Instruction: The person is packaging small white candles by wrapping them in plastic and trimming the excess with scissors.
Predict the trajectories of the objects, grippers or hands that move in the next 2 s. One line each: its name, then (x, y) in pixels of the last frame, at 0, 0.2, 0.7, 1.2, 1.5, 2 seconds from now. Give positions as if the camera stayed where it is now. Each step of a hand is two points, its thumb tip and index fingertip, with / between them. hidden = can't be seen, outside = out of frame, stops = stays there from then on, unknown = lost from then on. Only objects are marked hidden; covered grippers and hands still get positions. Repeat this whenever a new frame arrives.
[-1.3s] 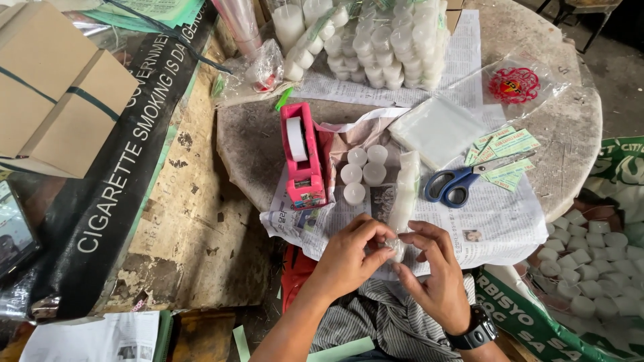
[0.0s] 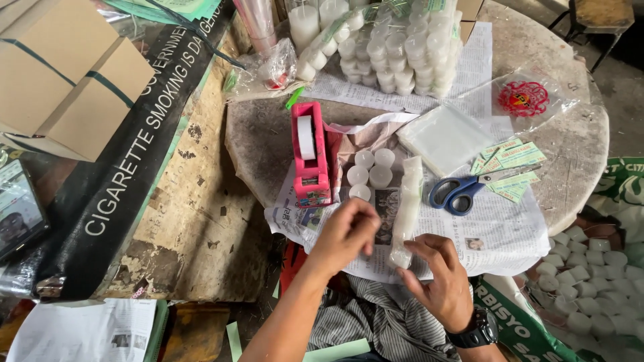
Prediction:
left hand: (375, 222)/(373, 222) (309, 182)/(302, 179) (302, 161)/(305, 173) (297, 168)/(298, 170) (301, 186)/(304, 187) (310, 196)/(311, 200)

